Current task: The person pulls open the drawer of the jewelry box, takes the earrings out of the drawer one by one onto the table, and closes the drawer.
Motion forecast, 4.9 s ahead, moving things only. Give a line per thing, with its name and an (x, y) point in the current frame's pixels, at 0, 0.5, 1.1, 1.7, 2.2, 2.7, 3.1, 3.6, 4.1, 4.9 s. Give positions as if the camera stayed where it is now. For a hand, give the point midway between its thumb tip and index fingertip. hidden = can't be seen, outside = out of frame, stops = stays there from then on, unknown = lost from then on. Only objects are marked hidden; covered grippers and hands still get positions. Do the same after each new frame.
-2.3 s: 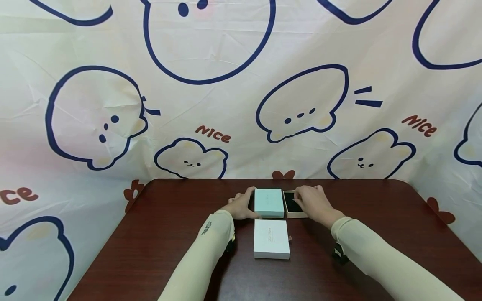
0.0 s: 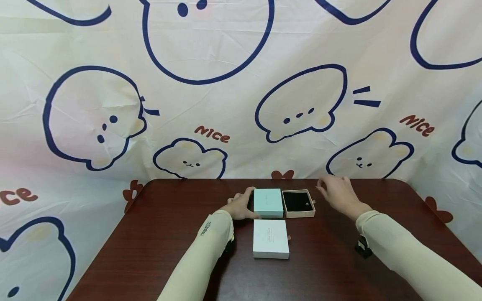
right hand: (313, 189) (318, 189) (319, 194) (320, 198) (319, 201) (319, 202) (319, 204) (320, 204) (319, 204) (324, 203)

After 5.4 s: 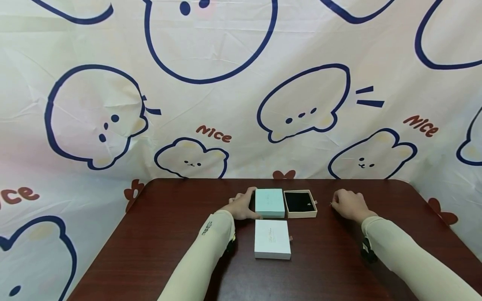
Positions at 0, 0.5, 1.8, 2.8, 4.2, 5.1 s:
right hand: (329, 205) (329, 207) (324, 200) (310, 200) (305, 203) (305, 204)

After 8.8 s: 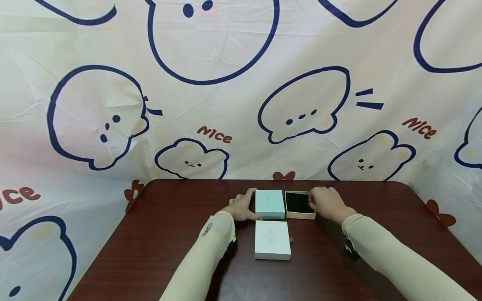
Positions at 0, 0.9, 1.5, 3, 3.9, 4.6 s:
right hand: (306, 204) (307, 201) (309, 199) (317, 194) (322, 198) (326, 205)

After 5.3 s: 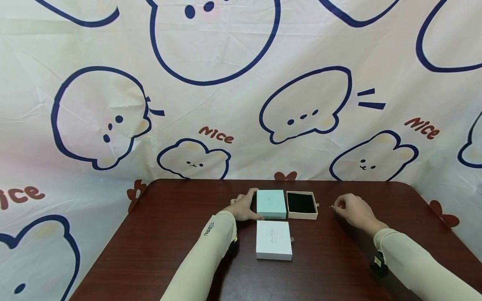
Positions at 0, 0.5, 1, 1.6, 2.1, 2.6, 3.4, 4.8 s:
right hand: (330, 209) (330, 212) (331, 212) (331, 212) (332, 213) (332, 212) (328, 207) (314, 204)

